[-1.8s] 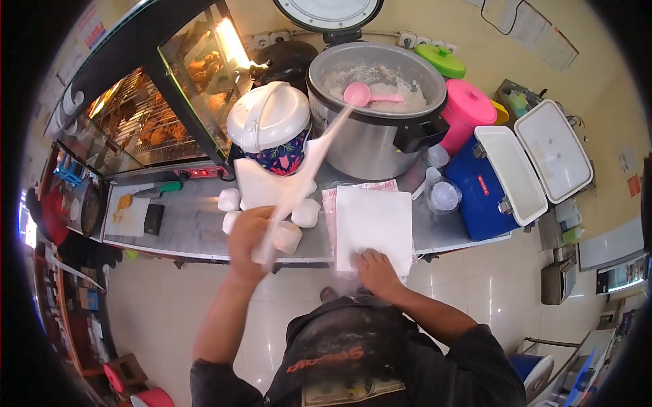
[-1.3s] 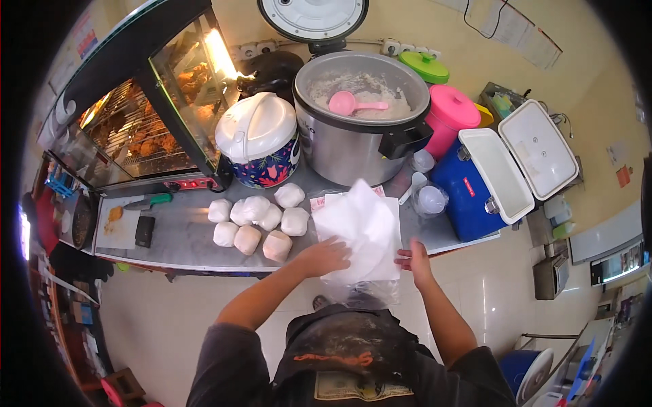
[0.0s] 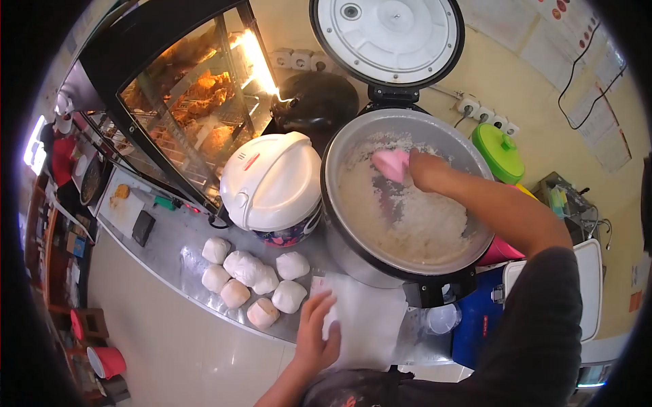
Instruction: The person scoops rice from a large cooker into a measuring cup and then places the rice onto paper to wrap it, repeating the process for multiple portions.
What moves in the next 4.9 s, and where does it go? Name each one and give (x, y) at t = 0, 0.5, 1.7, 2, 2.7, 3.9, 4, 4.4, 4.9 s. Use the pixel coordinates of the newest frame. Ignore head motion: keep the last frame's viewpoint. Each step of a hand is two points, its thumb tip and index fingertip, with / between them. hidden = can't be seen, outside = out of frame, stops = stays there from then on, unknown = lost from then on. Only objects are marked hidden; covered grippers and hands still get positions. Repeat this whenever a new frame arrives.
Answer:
pink measuring scoop: (392, 164) (384, 200) (406, 231) (447, 189) (378, 335) (215, 304) stops
white paper rice wrapper: (362, 321) (362, 321) (362, 321) (362, 321) (362, 321) (358, 320) (355, 321) (358, 334) (362, 324)
left hand: (334, 324)/(330, 297) (396, 303)/(361, 261) (372, 315)/(351, 274) (327, 353)/(335, 330) (326, 339)/(343, 327) (343, 334)/(340, 330) (342, 331)/(338, 327) (333, 335)/(331, 331) (327, 313)/(327, 311)
right hand: (414, 179)/(414, 167) (402, 205)/(403, 198) (427, 227)/(428, 226) (459, 204)/(451, 206) (391, 336)/(397, 322) (413, 305)/(421, 297) (369, 351)/(382, 330) (391, 357)/(400, 351) (390, 334)/(400, 328)

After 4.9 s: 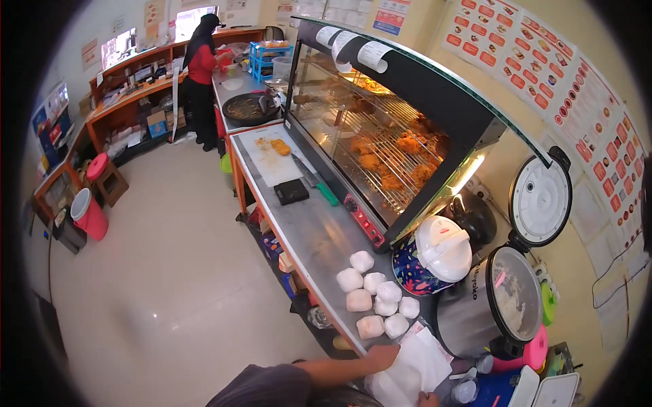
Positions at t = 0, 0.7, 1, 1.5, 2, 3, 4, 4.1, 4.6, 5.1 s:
left hand: (396, 354)/(393, 354) (390, 403)/(413, 387) (393, 401)/(416, 384) (397, 401)/(418, 383) (399, 399)/(418, 382) (397, 398)/(417, 383) (402, 384)/(417, 375) (401, 381)/(412, 374) (416, 369)/(420, 368) (408, 376)/(409, 373)
right hand: (419, 392)/(423, 394) (427, 364)/(437, 356) (432, 366)/(439, 363) (431, 379)/(434, 374) (436, 373)/(446, 364) (422, 387)/(422, 388) (401, 401)/(413, 394) (401, 401)/(413, 398) (416, 394)/(425, 390) (416, 394)/(422, 393)

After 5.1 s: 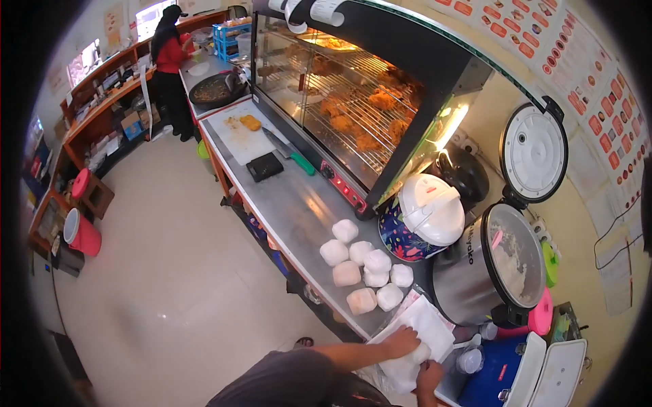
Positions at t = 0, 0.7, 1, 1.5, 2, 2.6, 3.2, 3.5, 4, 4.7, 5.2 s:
pink measuring scoop: (497, 239) (497, 239) (497, 239) (497, 239) (497, 239) (497, 239) (497, 239) (497, 239) (497, 239) (477, 271) (482, 240)
white paper rice wrapper: (413, 355) (426, 345) (428, 344) (433, 357) (435, 357) (306, 226) (318, 232) (323, 236) stops
white paper rice wrapper: (430, 321) (430, 321) (436, 319) (456, 327) (453, 331) (439, 345) (416, 339) (410, 339) stops
white wrapped rice ball: (377, 261) (377, 261) (377, 261) (377, 261) (377, 261) (377, 261) (377, 261) (376, 258) (385, 256) stops
left hand: (409, 347)/(411, 344) (438, 334)/(424, 343) (433, 346)/(426, 341) (426, 366)/(430, 345) (432, 349)/(421, 355) (311, 211)/(296, 217) (349, 247)/(340, 224) (368, 270)/(379, 246) (387, 268)/(386, 244) (367, 343)/(367, 324) (464, 305)/(459, 278)
right hand: (421, 365)/(426, 363) (423, 356)/(426, 354) (439, 348)/(434, 343) (450, 352)/(437, 346) (434, 349)/(432, 351) (403, 348)/(425, 336) (407, 347)/(427, 336) (402, 340)/(423, 330) (398, 350)/(416, 341) (484, 252)/(481, 247) (480, 246)/(480, 248)

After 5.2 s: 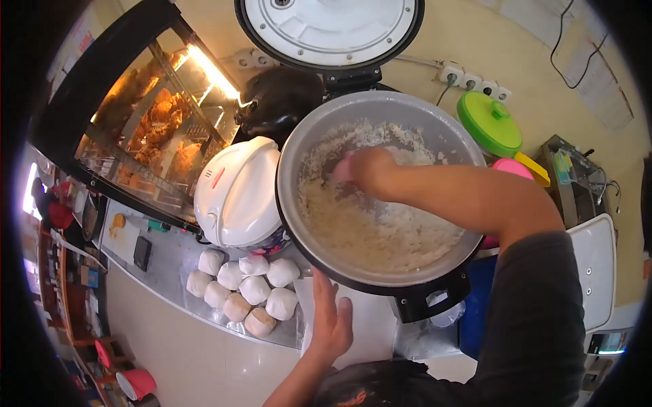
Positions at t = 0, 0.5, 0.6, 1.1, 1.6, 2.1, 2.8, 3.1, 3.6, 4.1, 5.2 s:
pink measuring scoop: (344, 170) (365, 226) (357, 226) (351, 243) (374, 205) (401, 341) (350, 322) (414, 228) (347, 210) (323, 207) (387, 250)
left hand: (343, 299)/(318, 265) (373, 299)/(321, 264) (377, 300)/(321, 263) (382, 305)/(326, 264) (330, 331)/(322, 323) (318, 316)/(317, 316) (311, 318)/(310, 313) (313, 337)/(299, 321) (357, 311)/(325, 272) (360, 310)/(334, 272) (367, 314)/(343, 273)
right hand: (345, 181)/(354, 179) (397, 240)/(392, 232) (390, 244)/(387, 236) (376, 250)/(380, 240) (409, 213)/(419, 218) (417, 363)/(409, 363) (374, 353)/(378, 336) (439, 280)/(446, 245) (360, 208)/(360, 203) (342, 212)/(340, 204) (418, 238)/(422, 227)

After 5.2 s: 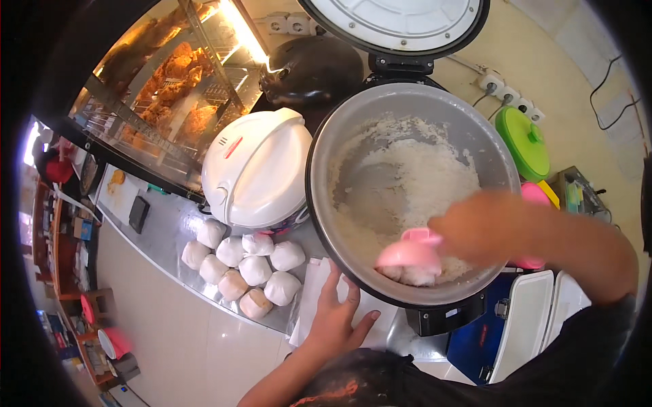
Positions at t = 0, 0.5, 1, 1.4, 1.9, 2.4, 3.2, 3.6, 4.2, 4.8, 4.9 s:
pink measuring scoop: (410, 256) (369, 204) (371, 218) stops
white paper rice wrapper: (344, 313) (344, 313) (344, 313) (344, 309) (339, 317) (334, 311) (321, 316) (328, 327) (336, 313) stops
left hand: (373, 315)/(358, 271) (309, 350)/(317, 326) (307, 335)/(321, 325) (303, 332)/(313, 327) (298, 318)/(300, 318) (302, 329)/(298, 314) (320, 342)/(325, 325) (322, 337)/(325, 328) (315, 311)/(319, 304) (316, 326)/(317, 313) (322, 328)/(319, 311)
right hand: (445, 252)/(449, 240) (404, 195)/(400, 179) (363, 367)/(371, 354) (355, 349)/(364, 338) (367, 346)/(371, 345) (367, 320)/(370, 315) (333, 337)/(332, 330) (336, 347)/(336, 334) (349, 326)/(358, 320) (343, 333)/(348, 329) (340, 333)/(347, 329)

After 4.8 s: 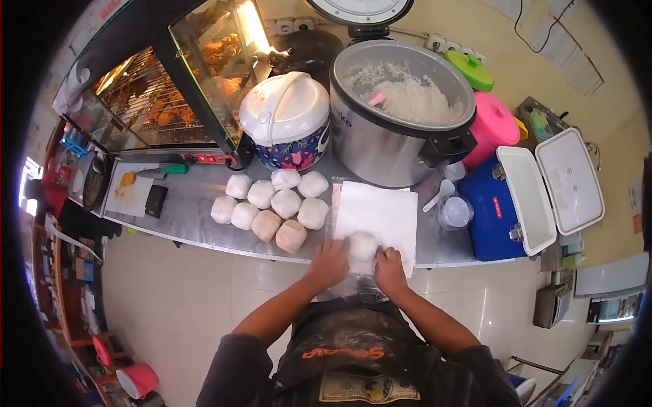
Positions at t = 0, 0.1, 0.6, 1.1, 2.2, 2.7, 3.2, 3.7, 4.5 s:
pink measuring scoop: (377, 100) (377, 100) (377, 100) (377, 100) (374, 109) (422, 193) (377, 223) (400, 111) (389, 104)
white paper rice wrapper: (362, 247) (361, 246) (360, 234) (286, 193) (301, 192) stops
white paper rice wrapper: (378, 214) (378, 214) (378, 214) (378, 214) (378, 214) (378, 214) (378, 214) (378, 214) (373, 228)
left hand: (349, 258)/(346, 244) (355, 257)/(348, 241) (361, 233)/(359, 233) (297, 195)/(287, 189) (317, 267)/(306, 259) (342, 275)/(336, 248) (342, 266)/(341, 250) (338, 259)/(339, 256) (339, 266)/(342, 255)
right hand: (375, 259)/(379, 254) (372, 259)/(377, 254) (367, 238)/(361, 238) (403, 171)/(395, 169) (403, 117)/(405, 118) (438, 219)/(427, 216) (397, 247)/(404, 222) (418, 88)/(414, 79) (388, 269)/(390, 263)

